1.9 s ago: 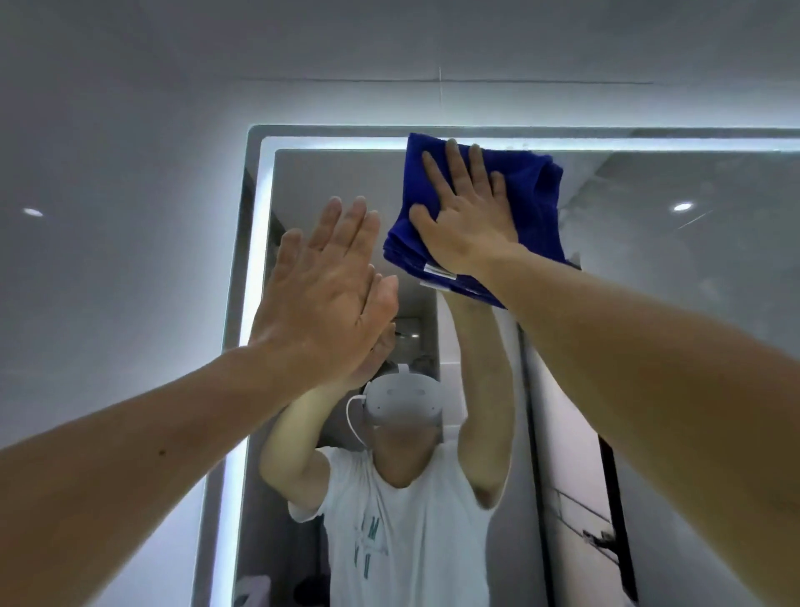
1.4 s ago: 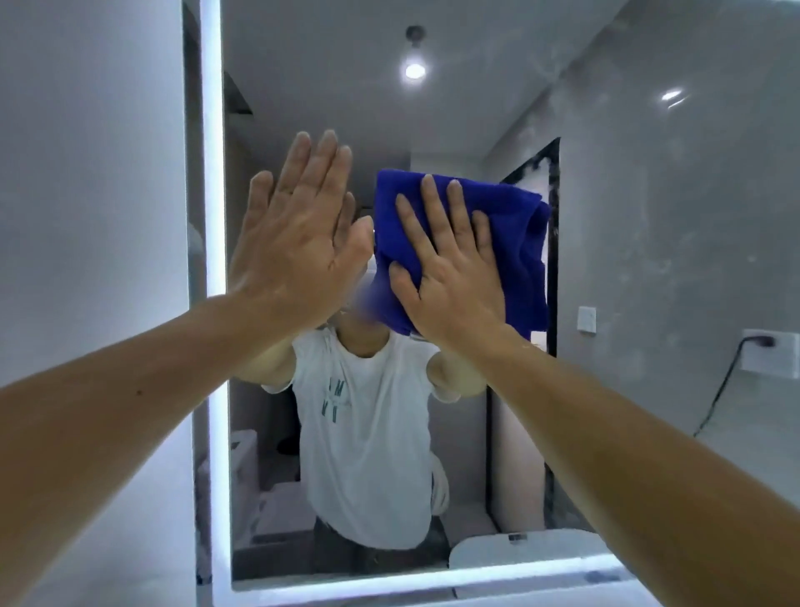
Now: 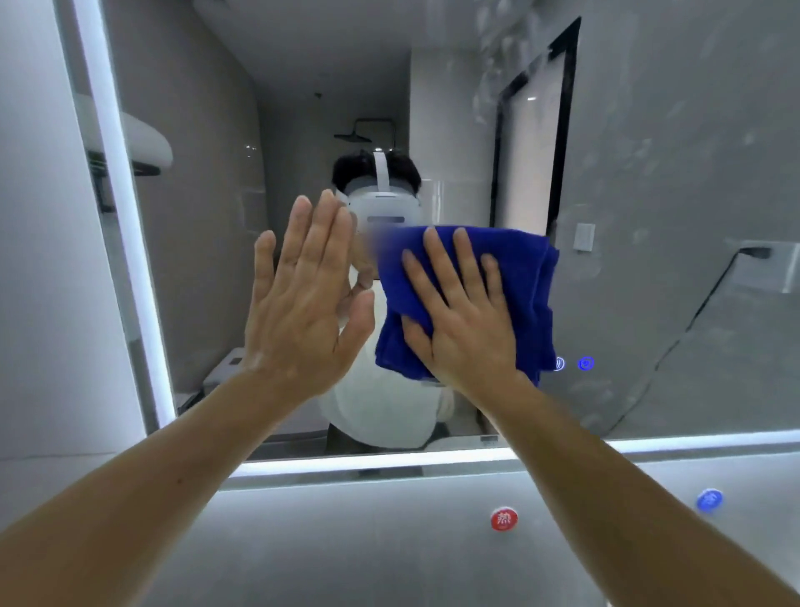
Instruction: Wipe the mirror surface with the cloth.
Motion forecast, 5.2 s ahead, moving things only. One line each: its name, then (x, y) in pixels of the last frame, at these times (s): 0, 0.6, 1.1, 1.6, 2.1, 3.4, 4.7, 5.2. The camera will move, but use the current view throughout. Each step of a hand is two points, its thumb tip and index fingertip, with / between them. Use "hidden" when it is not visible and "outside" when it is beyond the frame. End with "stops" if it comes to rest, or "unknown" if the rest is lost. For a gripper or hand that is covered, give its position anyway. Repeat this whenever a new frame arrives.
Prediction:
blue cloth: (465, 303) (485, 435) (478, 314) (485, 362) (460, 348) (489, 163) outside outside
left hand: (358, 285)/(340, 211) (391, 292)/(371, 218) (385, 249)/(358, 168) (390, 265)/(370, 189) (374, 244)/(349, 165) (372, 49)/outside outside outside
right hand: (407, 305)/(417, 246) (440, 442)/(431, 395) (419, 317)/(430, 258) (427, 375)/(422, 318) (396, 355)/(409, 296) (424, 159)/(433, 85) outside outside

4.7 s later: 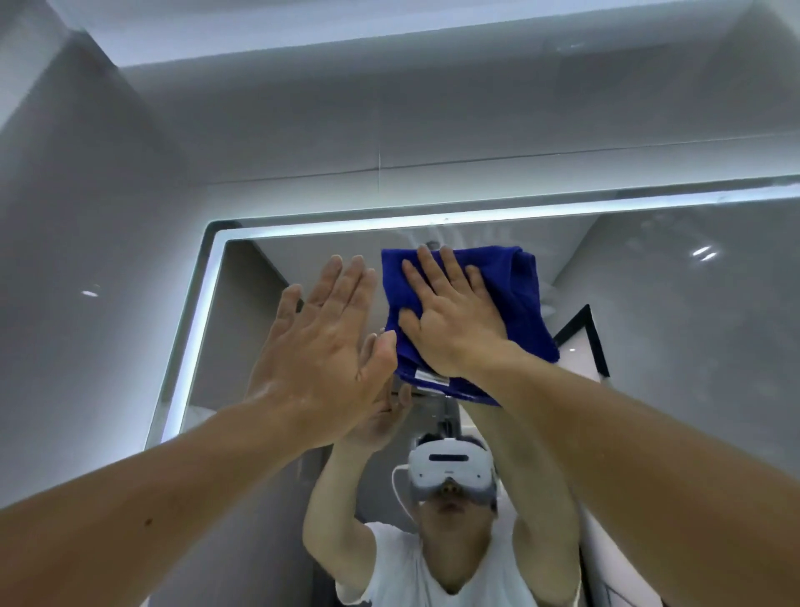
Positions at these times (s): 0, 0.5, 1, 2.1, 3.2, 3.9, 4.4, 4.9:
blue cloth: (466, 317) (459, 235) (479, 338) (488, 424) (532, 475) (494, 405) (558, 423) outside
left hand: (384, 330)/(365, 255) (351, 287)/(337, 218) (326, 302)/(323, 229) (363, 304)/(354, 236) (396, 359)/(379, 288) (388, 380)/(372, 312) (421, 421)/(402, 353) (460, 457)/(433, 384)
right hand: (404, 303)/(409, 254) (411, 210)/(420, 181) (421, 329)/(422, 274) (431, 442)/(416, 382) (454, 478)/(462, 410) (416, 410)/(429, 341) (500, 437)/(476, 374) outside/(528, 526)

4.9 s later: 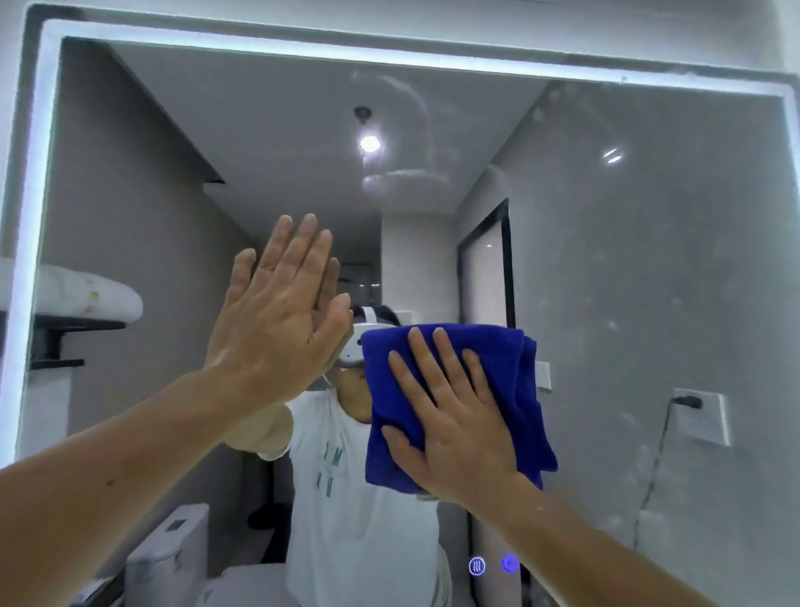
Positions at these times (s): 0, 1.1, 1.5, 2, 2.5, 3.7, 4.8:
blue cloth: (456, 408) (485, 331) (471, 331) (457, 175) (434, 81) (402, 233) (511, 218)
left hand: (338, 292)/(321, 229) (381, 319)/(366, 258) (378, 277)/(359, 214) (369, 189)/(353, 126) (313, 109)/(298, 23) (315, 126)/(294, 54) (375, 139)/(362, 62)
right hand: (392, 418)/(399, 353) (427, 335)/(427, 276) (407, 334)/(423, 271) (399, 157)/(405, 99) (379, 40)/outside (340, 251)/(327, 193) (457, 221)/(458, 156)

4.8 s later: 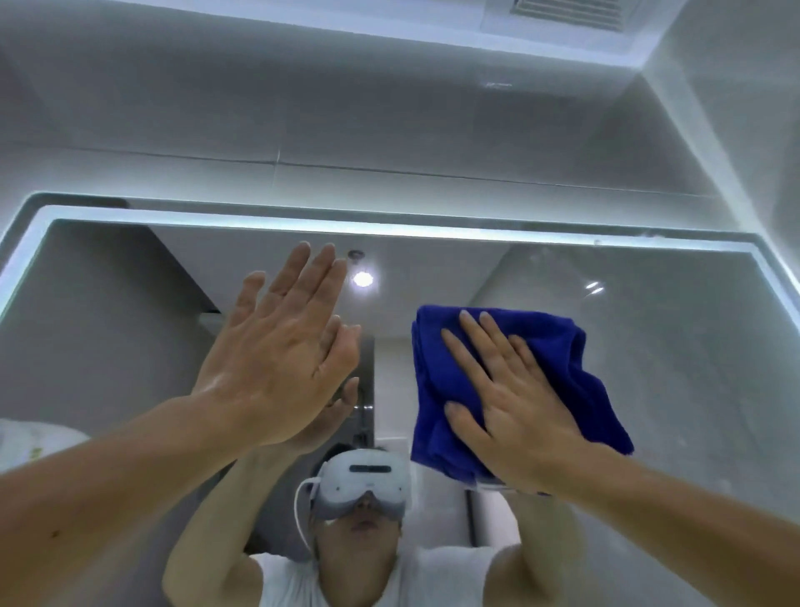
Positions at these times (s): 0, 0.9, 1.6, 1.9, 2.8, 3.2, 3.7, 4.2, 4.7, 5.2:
blue cloth: (510, 393) (550, 512) (543, 541) outside outside outside outside outside outside outside
left hand: (349, 324)/(338, 247) (439, 408)/(413, 332) (433, 560)/(395, 470) outside/(371, 554) outside outside outside outside outside outside
right hand: (447, 395)/(444, 324) (477, 520)/(477, 435) (466, 552)/(472, 462) outside outside outside outside outside outside outside

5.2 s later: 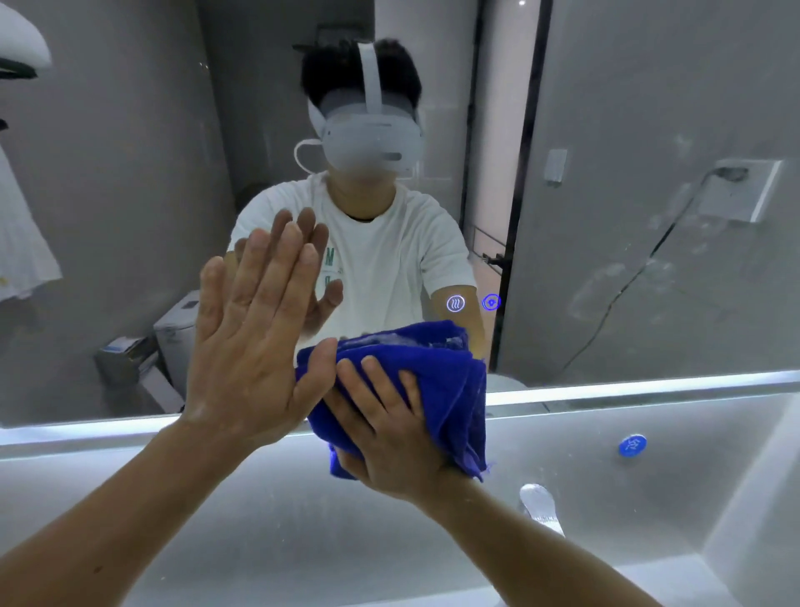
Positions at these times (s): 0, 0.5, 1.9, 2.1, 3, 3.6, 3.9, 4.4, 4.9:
blue cloth: (398, 403) (548, 380) (644, 116) (638, 130) (566, 142) outside outside outside outside
left hand: (332, 321)/(304, 238) (390, 321)/(363, 230) (486, 165)/(459, 49) (482, 141)/(456, 20) outside outside outside unknown
right hand: (347, 429)/(335, 373) (504, 397)/(490, 344) (560, 120)/(592, 21) (557, 129)/(593, 35) (484, 150)/(498, 51) outside outside outside outside

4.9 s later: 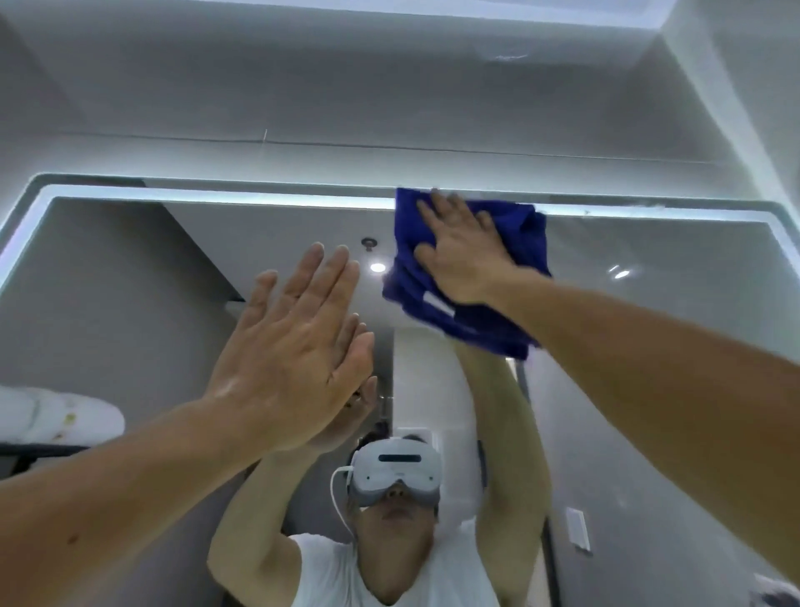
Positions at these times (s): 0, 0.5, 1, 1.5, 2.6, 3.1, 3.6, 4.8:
blue cloth: (469, 265) (470, 293) (458, 236) (469, 359) (452, 332) outside (567, 498) (486, 233)
left hand: (363, 326)/(352, 246) (371, 349)/(362, 271) (351, 329)/(340, 252) (323, 363)/(317, 277) (275, 455)/(270, 364) (289, 500)/(278, 406) (382, 503)/(363, 421) (393, 290)/(386, 209)
right hand: (422, 241)/(424, 196) (411, 282)/(407, 229) (380, 225)/(407, 176) (415, 373)/(384, 316) (388, 310)/(406, 255) outside (480, 496)/(488, 417) (427, 219)/(432, 179)

